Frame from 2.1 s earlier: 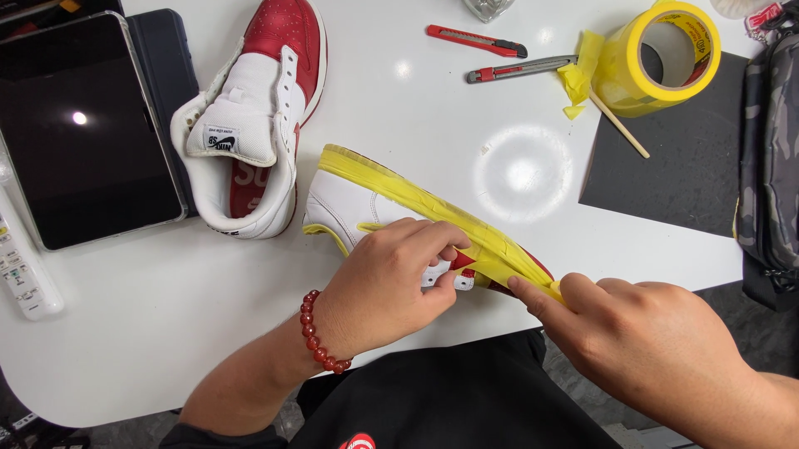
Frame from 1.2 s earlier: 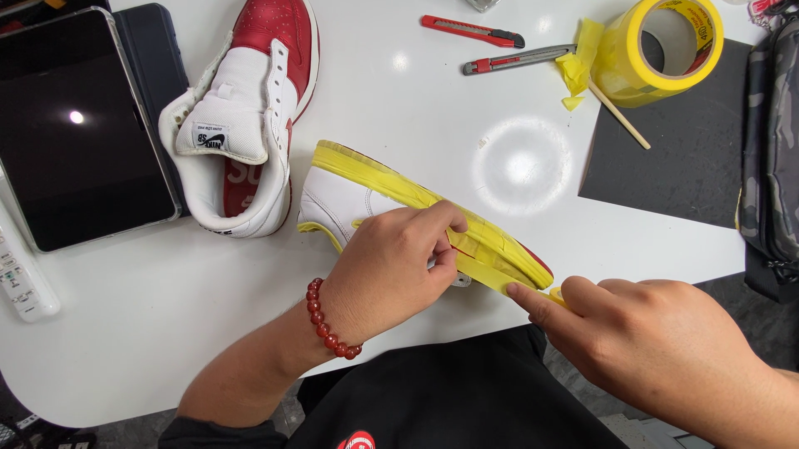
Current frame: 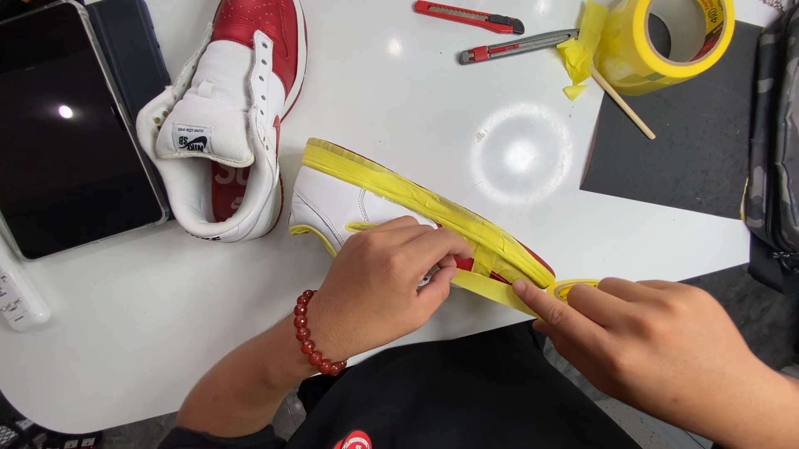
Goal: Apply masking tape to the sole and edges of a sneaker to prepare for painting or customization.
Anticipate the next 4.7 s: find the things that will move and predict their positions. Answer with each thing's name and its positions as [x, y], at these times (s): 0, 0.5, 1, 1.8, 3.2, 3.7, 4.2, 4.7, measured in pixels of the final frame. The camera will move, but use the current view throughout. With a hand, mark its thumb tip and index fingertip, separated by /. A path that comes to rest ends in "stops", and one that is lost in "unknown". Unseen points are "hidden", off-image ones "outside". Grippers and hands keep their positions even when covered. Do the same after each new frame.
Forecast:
white and red sneaker masked with yellow tape: [412, 218] [416, 245] [416, 245] [416, 245] [407, 198] [391, 219] [395, 219] [388, 218]
narrow roll of yellow masking tape: [574, 293] [537, 346] [482, 374] [513, 360] [534, 317] [514, 312] stops
left hand: [454, 266]/[459, 259] [479, 308]/[507, 287] [435, 335]/[445, 315] [390, 300]/[372, 275] [421, 227]/[373, 154] [416, 284]/[375, 248] stops
right hand: [562, 343]/[523, 286] [519, 346]/[524, 335] [477, 350]/[470, 343] [519, 296]/[497, 290] [498, 270]/[490, 284] [485, 276]/[491, 281] [475, 270]/[484, 276] [475, 277]/[482, 279]

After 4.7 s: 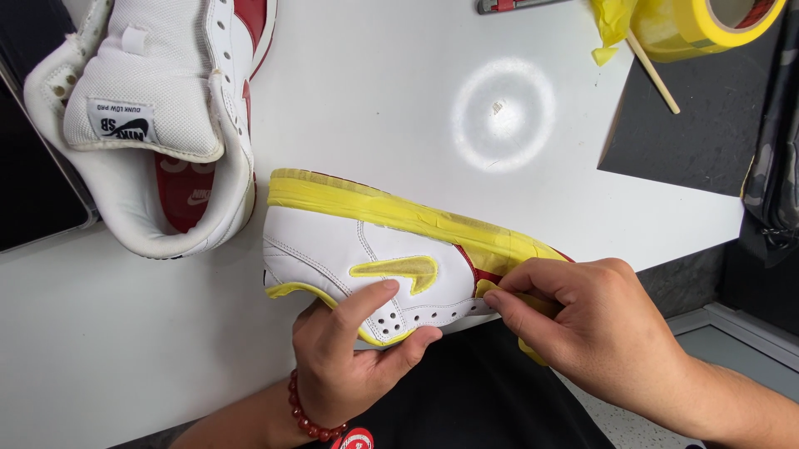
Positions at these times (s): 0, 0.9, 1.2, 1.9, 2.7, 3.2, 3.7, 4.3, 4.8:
white and red sneaker masked with yellow tape: [406, 259] [410, 281] [413, 292] [418, 299] [412, 294] [410, 292] [406, 288] [418, 291] [438, 302]
narrow roll of yellow masking tape: [537, 347] [532, 313] [528, 309] [524, 314] [525, 325] [525, 314] [529, 308] [542, 300] [567, 291]
left hand: [434, 330]/[383, 287] [446, 300]/[453, 296] [451, 296]/[456, 293] [455, 304]/[452, 303] [457, 295]/[450, 292] [459, 298]/[454, 294] [462, 294]/[456, 297] [460, 289]/[451, 299] [456, 294]/[445, 303]
right hand: [493, 303]/[497, 301] [485, 311]/[490, 307] [484, 311]/[488, 305] [477, 308]/[483, 295] [479, 303]/[489, 306] [477, 306]/[485, 296] [490, 309]/[491, 296] [495, 297]/[515, 293] [487, 299]/[512, 292]

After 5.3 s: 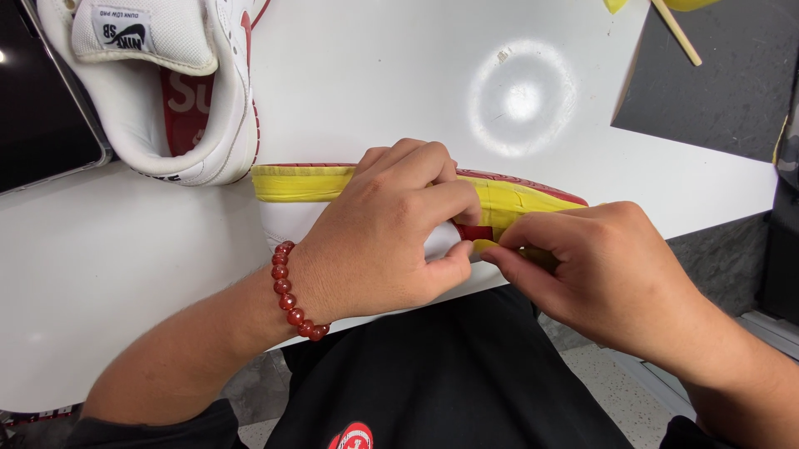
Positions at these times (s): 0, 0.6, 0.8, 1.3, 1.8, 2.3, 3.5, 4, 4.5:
white and red sneaker masked with yellow tape: [417, 221] [419, 220] [421, 218] [418, 218] [415, 217] [422, 218] [430, 303] [408, 356] [384, 372]
narrow roll of yellow masking tape: [547, 258] [580, 238] [583, 235] [607, 215] [546, 253] hidden hidden hidden [615, 369]
left hand: [461, 247]/[453, 236] [464, 237]/[446, 243] [463, 237]/[446, 243] [465, 239]/[446, 245] [458, 234]/[442, 243] [459, 237]/[449, 240] [504, 283]/[508, 209] [494, 348]/[485, 273] [470, 345]/[458, 311]
right hand: [492, 263]/[510, 255] [487, 251]/[510, 248] [488, 252]/[514, 250] [492, 260]/[521, 258] [504, 251]/[530, 245] [506, 242]/[544, 240] [540, 276]/[547, 257] [526, 330]/[532, 308] [507, 341]/[518, 318]

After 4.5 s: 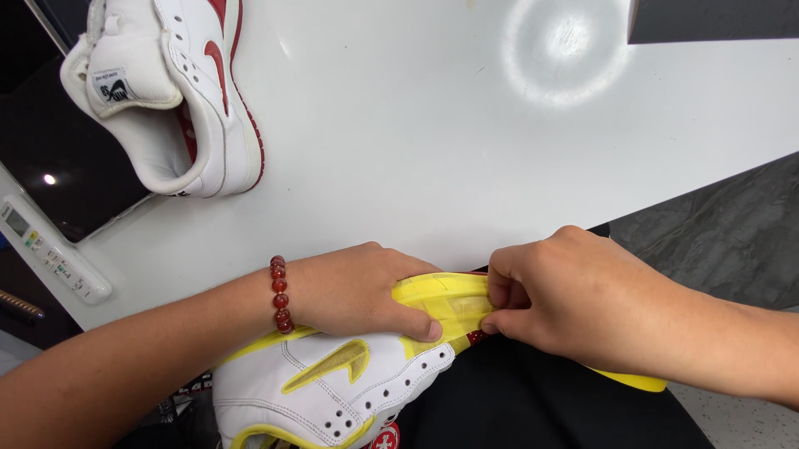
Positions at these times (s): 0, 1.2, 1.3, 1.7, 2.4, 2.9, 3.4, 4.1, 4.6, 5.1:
white and red sneaker masked with yellow tape: [362, 355] [367, 351] [369, 351] [367, 342] [386, 346] [385, 338] [360, 375] [350, 408] [371, 366] [372, 348]
narrow roll of yellow masking tape: [618, 368] [609, 366] [610, 369] [609, 355] [615, 362] [601, 351] [627, 408] [683, 368] [617, 313] [627, 317]
left hand: [434, 335]/[452, 302] [444, 342]/[427, 324] [441, 342]/[429, 324] [405, 347]/[443, 304] [454, 339]/[468, 306] [465, 335]/[472, 302] [420, 364]/[462, 310] [385, 373]/[460, 308] [443, 348]/[476, 291] [472, 287]/[474, 278]
right hand: [489, 333]/[510, 309] [511, 348]/[532, 341] [512, 347]/[536, 339] [523, 347]/[544, 339] [527, 346]/[536, 323] [521, 337]/[525, 305] [533, 378]/[530, 379] [555, 358]/[554, 362] [531, 314]/[536, 326] [504, 314]/[514, 311]

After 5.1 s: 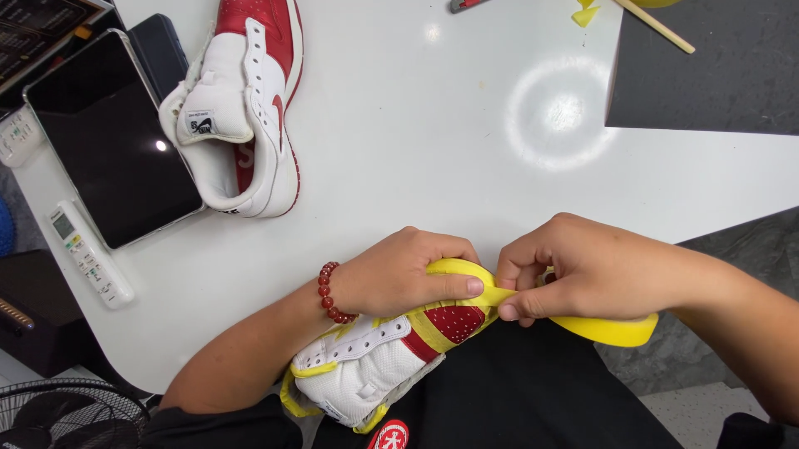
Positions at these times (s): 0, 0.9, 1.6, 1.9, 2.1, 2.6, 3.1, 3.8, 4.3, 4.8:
white and red sneaker masked with yellow tape: [387, 339] [399, 332] [407, 340] [404, 339] [399, 319] [406, 266] [435, 267] [444, 272] stops
narrow roll of yellow masking tape: [603, 322] [540, 344] [596, 360] [561, 267] [556, 299] [512, 301] [521, 274] [526, 250] [520, 255] [517, 253]
left hand: [479, 290]/[478, 288] [484, 297]/[477, 290] [486, 329]/[478, 304] [479, 313]/[469, 294] [464, 278]/[457, 265] [434, 184]/[425, 187] [426, 172]/[441, 117] [414, 257]/[437, 164] [410, 265]/[454, 147] [400, 273]/[460, 143]
right hand: [504, 315]/[511, 316] [504, 325]/[508, 315] [508, 341]/[510, 340] [507, 342]/[513, 337] [509, 372]/[512, 363] [479, 240]/[483, 232] [483, 211]/[464, 178] [492, 183]/[464, 180] [479, 184]/[451, 182] [484, 181]/[456, 182]

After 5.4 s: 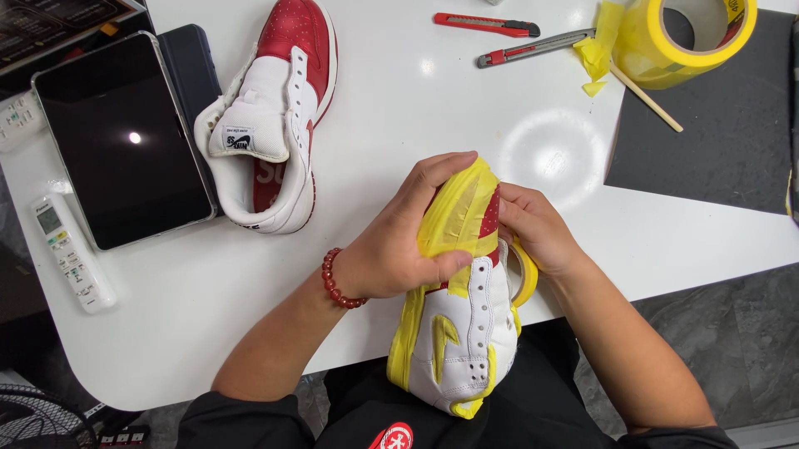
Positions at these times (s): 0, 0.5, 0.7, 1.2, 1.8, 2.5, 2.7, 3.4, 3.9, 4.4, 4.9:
white and red sneaker masked with yellow tape: [452, 289] [455, 294] [453, 290] [458, 291] [468, 293] [464, 296] [463, 296] [455, 286] [455, 295] [447, 289] [442, 271]
narrow roll of yellow masking tape: [517, 268] [518, 275] [519, 276] [536, 279] [546, 322] [545, 325] [544, 324] [543, 310] [529, 328] [528, 319] [515, 272]
left hand: [465, 260]/[470, 160] [458, 292]/[476, 178] [461, 275]/[473, 175] [457, 299]/[478, 192] [470, 300]/[486, 215] [469, 297]/[525, 203] [465, 299]/[519, 220] [460, 286]/[493, 210] [454, 297]/[505, 225] [454, 286]/[495, 230] [438, 246]/[443, 227]
right hand: [495, 202]/[471, 205] [497, 209]/[466, 202] [499, 209]/[467, 200] [515, 267]/[510, 234] [501, 326]/[497, 305] [492, 325]/[492, 302] [492, 324]/[492, 302] [489, 310]/[499, 290] [480, 334]/[500, 315] [477, 330]/[498, 314] [478, 260]/[490, 250]

